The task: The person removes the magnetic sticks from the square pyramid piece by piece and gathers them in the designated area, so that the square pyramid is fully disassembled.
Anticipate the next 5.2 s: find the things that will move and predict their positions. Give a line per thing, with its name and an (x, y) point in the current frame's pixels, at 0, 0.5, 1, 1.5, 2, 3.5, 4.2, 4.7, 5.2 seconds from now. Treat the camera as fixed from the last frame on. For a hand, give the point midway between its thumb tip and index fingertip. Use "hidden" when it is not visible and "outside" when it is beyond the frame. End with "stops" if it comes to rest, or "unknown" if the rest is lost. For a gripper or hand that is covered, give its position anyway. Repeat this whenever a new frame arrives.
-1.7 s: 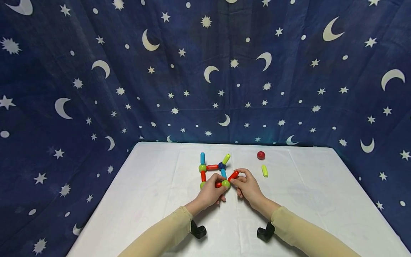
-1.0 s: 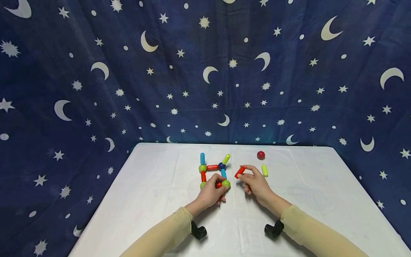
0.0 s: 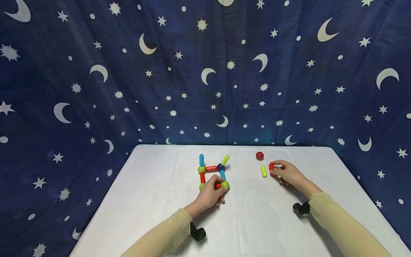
yellow-green magnetic stick: (225, 160) (225, 160) (225, 160) (225, 160) (240, 172) (235, 178) stops
light blue magnetic stick: (202, 160) (202, 160) (202, 160) (202, 160) (218, 161) (234, 164) stops
green magnetic ball: (202, 170) (202, 170) (202, 170) (202, 170) (215, 170) (228, 168) stops
magnetic stick-and-ball frame: (213, 177) (213, 177) (213, 178) (213, 177) (221, 182) (217, 177) stops
left hand: (227, 186) (227, 186) (227, 186) (227, 186) (231, 197) (230, 187) stops
right hand: (273, 168) (272, 170) (273, 169) (277, 162) (242, 171) (239, 178) stops

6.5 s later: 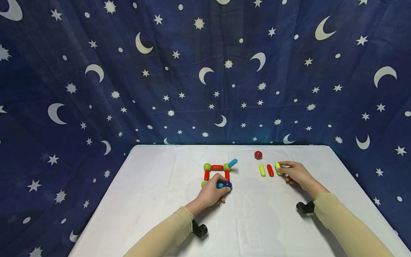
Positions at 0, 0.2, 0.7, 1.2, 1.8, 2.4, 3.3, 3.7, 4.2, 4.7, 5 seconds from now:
light blue magnetic stick: (232, 163) (232, 163) (232, 163) (232, 163) (237, 168) (238, 174) (230, 177) stops
green magnetic ball: (227, 167) (227, 167) (227, 167) (227, 167) (231, 172) (231, 177) (223, 185) stops
left hand: (230, 187) (230, 187) (230, 187) (230, 187) (229, 192) (221, 192) (227, 186) stops
right hand: (281, 168) (280, 169) (280, 169) (283, 167) (248, 168) (236, 176) stops

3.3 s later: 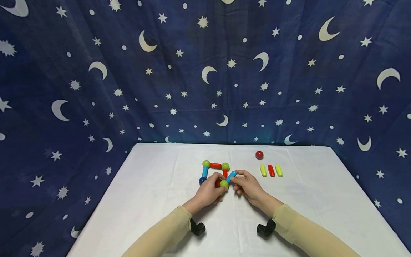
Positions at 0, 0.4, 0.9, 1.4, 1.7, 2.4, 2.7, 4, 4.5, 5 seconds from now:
light blue magnetic stick: (231, 176) (232, 176) (232, 175) (232, 175) (232, 176) (233, 176) (249, 168) (286, 169) stops
right hand: (234, 177) (235, 176) (234, 176) (234, 177) (235, 177) (236, 176) (252, 168) (290, 169) stops

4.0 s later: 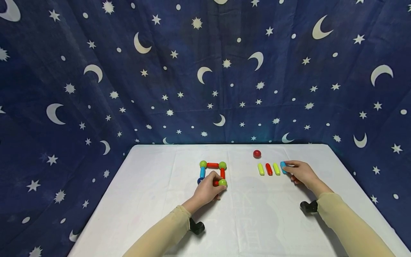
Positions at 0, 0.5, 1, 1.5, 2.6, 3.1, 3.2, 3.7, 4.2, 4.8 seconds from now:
right hand: (287, 167) (287, 167) (288, 166) (288, 155) (231, 187) stops

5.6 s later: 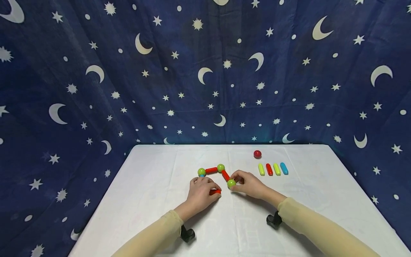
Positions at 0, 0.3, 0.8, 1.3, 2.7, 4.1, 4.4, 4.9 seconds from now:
green magnetic ball: (231, 184) (233, 180) (233, 174) (230, 179) (226, 181) stops
magnetic stick-and-ball frame: (213, 179) (212, 181) (215, 190) (213, 196) (213, 203) stops
left hand: (222, 194) (221, 197) (230, 206) (227, 183) (223, 184) stops
right hand: (232, 185) (234, 180) (233, 174) (230, 179) (228, 181) stops

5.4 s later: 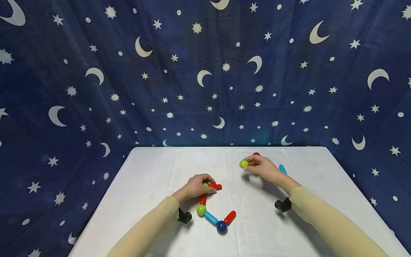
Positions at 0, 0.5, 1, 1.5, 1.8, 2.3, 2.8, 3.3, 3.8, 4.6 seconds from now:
green magnetic ball: (244, 164) (265, 153) (266, 156) stops
left hand: (217, 189) (214, 190) (214, 189) (214, 190) (214, 190) (215, 190) (214, 191) (215, 191) (215, 191) (225, 186)
right hand: (245, 166) (268, 153) (269, 157) (269, 157) (269, 157) (269, 157) (270, 157) (270, 157) (270, 157) (238, 171)

